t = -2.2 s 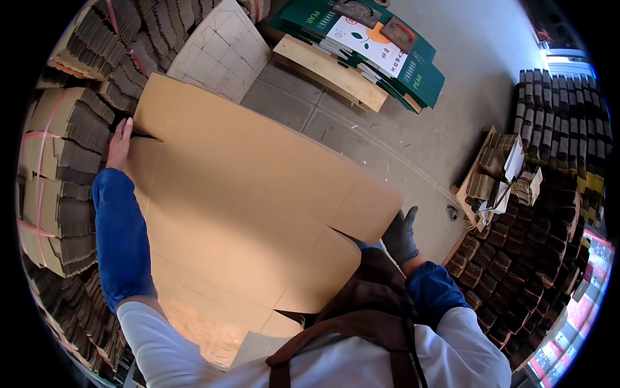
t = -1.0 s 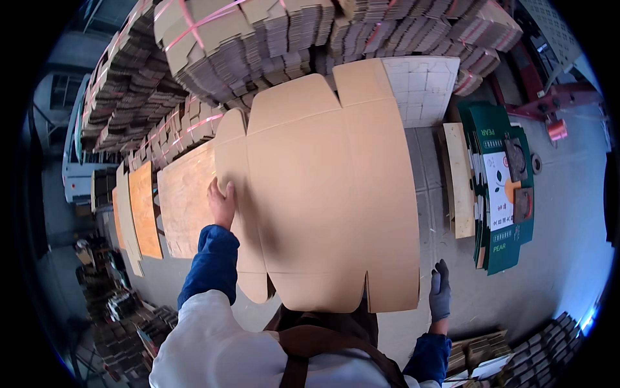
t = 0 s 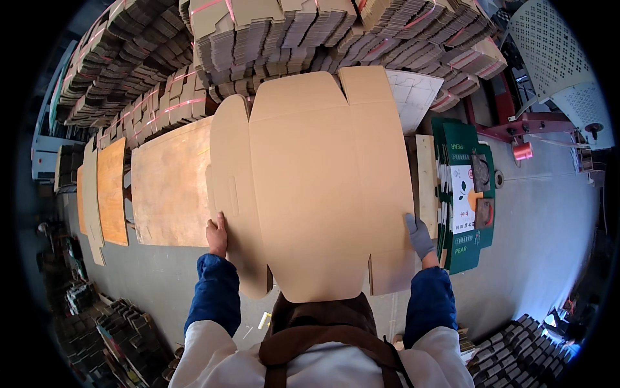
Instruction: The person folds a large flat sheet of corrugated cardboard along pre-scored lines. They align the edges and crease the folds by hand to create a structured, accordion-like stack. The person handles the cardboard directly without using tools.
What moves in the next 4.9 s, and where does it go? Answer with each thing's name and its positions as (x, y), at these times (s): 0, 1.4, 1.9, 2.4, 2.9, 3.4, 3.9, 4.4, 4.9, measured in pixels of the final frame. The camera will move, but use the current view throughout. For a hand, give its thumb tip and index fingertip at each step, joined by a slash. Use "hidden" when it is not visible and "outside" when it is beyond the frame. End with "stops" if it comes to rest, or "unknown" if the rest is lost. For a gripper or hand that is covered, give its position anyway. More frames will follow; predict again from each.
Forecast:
stack of flat brown cardboard box blanks: (310, 184) (317, 181) (331, 181) (326, 185) (330, 178) (326, 178) (331, 182) (327, 181) (309, 176)
left hand: (220, 212)/(217, 224) (342, 212)/(344, 184) (334, 201)/(339, 173) (321, 202)/(328, 176) (338, 208)/(341, 180) (341, 206)/(344, 179) unknown
right hand: (407, 216)/(406, 213) (401, 189)/(397, 190) (379, 180)/(401, 177) (384, 181)/(385, 179) (388, 185)/(401, 184) (368, 194)/(406, 186) (388, 186)/(406, 182) (392, 173)/(396, 186) (375, 188)/(409, 188)

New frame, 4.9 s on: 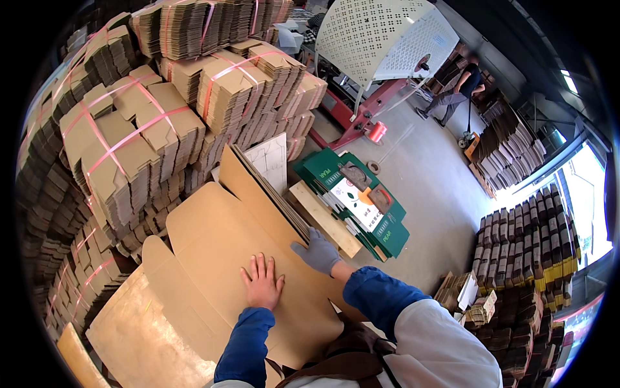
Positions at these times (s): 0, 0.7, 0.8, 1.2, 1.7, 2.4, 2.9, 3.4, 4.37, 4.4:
stack of flat brown cardboard box blanks: (242, 272) (256, 267) (255, 270) (280, 266) (284, 258) (281, 259) (293, 262) (286, 260) (296, 254) (299, 252)
left hand: (282, 278)/(269, 259) (275, 281)/(264, 261) (270, 286)/(258, 265) (286, 264)/(283, 241) (308, 249)/(306, 228) (307, 250)/(307, 225) (303, 247)/(301, 230) (305, 244)/(301, 230) stops
right hand: (292, 246)/(314, 229) (313, 243)/(318, 222) (321, 242)/(319, 234) (336, 265)/(325, 272) (331, 269)/(326, 271) (330, 268)/(328, 273) (331, 270)/(326, 279) (323, 282)/(311, 284) (330, 266)/(317, 276) (333, 263)/(318, 275)

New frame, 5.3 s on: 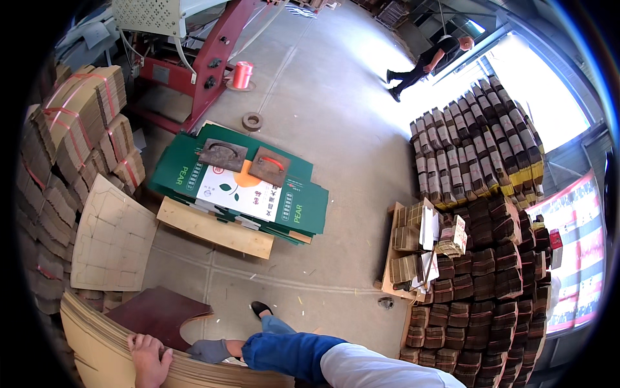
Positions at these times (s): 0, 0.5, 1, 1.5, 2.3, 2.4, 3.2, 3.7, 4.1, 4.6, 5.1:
stack of flat brown cardboard box blanks: (145, 369) outside outside outside outside outside outside (173, 387) (173, 387) (158, 387) outside
left hand: (171, 354)/(161, 354) (172, 351)/(161, 349) (174, 355)/(163, 353) (169, 359)/(162, 354) (177, 356)/(167, 350) (177, 353)/(167, 349) (174, 355)/(164, 352) (168, 362)/(163, 354) (165, 367)/(159, 359) (172, 366)/(163, 361) (171, 368)/(162, 362)
right hand: (190, 360)/(188, 360) (195, 358)/(200, 361) (198, 358)/(198, 355) (199, 359)/(206, 359) (200, 353)/(208, 347) (200, 352)/(207, 346) (202, 354)/(205, 348) (200, 361)/(205, 360) (199, 364)/(203, 363) (196, 367)/(200, 363) (195, 367)/(204, 360)

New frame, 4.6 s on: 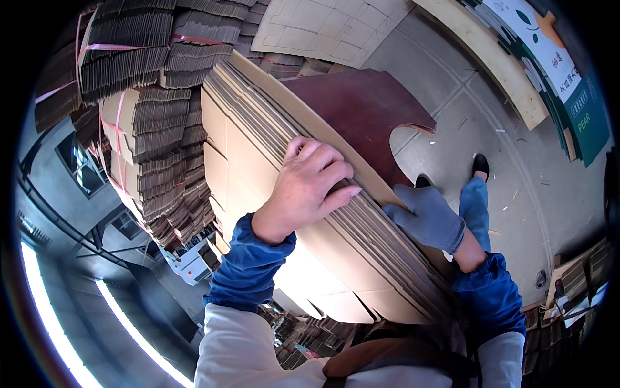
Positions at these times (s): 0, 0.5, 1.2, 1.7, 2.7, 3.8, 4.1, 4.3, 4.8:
stack of flat brown cardboard box blanks: (305, 209) (310, 212) (311, 216) (308, 220) (308, 221) (301, 213) (302, 223) (291, 229) (310, 224)
left hand: (355, 191)/(345, 178) (349, 189)/(342, 175) (349, 188)/(334, 178) (346, 194)/(333, 185) (336, 194)/(331, 183) (341, 203)/(334, 192) (340, 203)/(332, 193) (357, 196)/(349, 183) (374, 181)/(369, 163)
right hand: (385, 209)/(395, 204) (385, 207)/(403, 203) (383, 212)/(401, 196) (382, 211)/(402, 197) (377, 214)/(403, 197) (385, 210)/(405, 185) (388, 206)/(402, 168) (398, 195)/(400, 159) (404, 219)/(407, 209)

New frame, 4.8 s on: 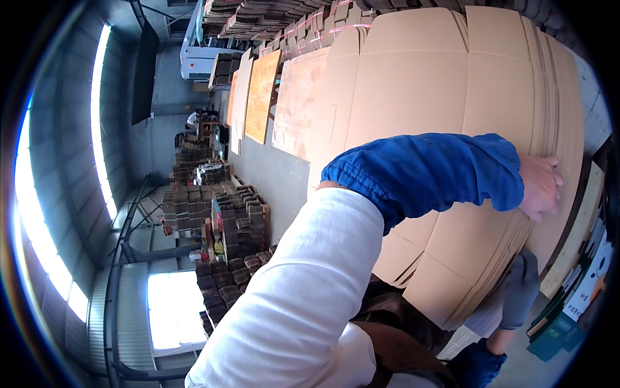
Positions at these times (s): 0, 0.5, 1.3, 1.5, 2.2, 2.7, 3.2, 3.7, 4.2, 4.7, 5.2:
stack of flat brown cardboard box blanks: (446, 160) (460, 162) (481, 169) (454, 146) (441, 146) (436, 145) (440, 142) (441, 143) (439, 142) (439, 129) (483, 160)
left hand: (537, 219)/(542, 206) (516, 214)/(522, 208) (513, 206)/(521, 202) (528, 218)/(529, 208) (543, 220)/(546, 212) (535, 213)/(537, 203) (535, 216)/(537, 206) (534, 222)/(538, 211) (535, 217)/(537, 206) (530, 214)/(535, 204) (515, 196)/(521, 191)
right hand: (521, 257)/(522, 253) (509, 250)/(512, 249) (510, 248)/(510, 254) (517, 255)/(519, 252) (531, 259)/(530, 263) (526, 249)/(525, 252) (526, 254)/(525, 257) (525, 259)/(523, 262) (524, 262)/(523, 263) (512, 253)/(513, 248) (495, 248)/(503, 243)

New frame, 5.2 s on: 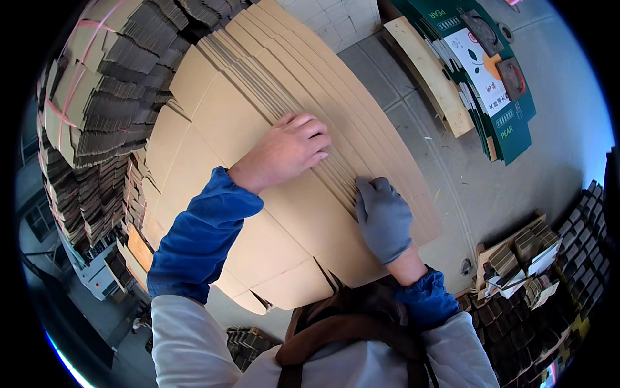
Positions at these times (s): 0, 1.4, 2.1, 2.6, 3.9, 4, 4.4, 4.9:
stack of flat brown cardboard box blanks: (276, 170) (283, 168) (276, 172) (283, 178) (284, 178) (284, 177) (281, 175) (248, 173)
left hand: (324, 155)/(324, 146) (327, 154)/(319, 146) (319, 159)/(317, 147) (304, 161)/(315, 151) (309, 154)/(311, 148) (308, 155)/(310, 149) (308, 157)/(307, 150) (329, 160)/(326, 145)
right hand: (359, 196)/(362, 185) (356, 181)/(365, 173) (356, 180)/(368, 172) (357, 178)/(369, 170) (344, 180)/(364, 175) (342, 179)/(364, 174) (339, 178)/(359, 171) (351, 175)/(371, 169)

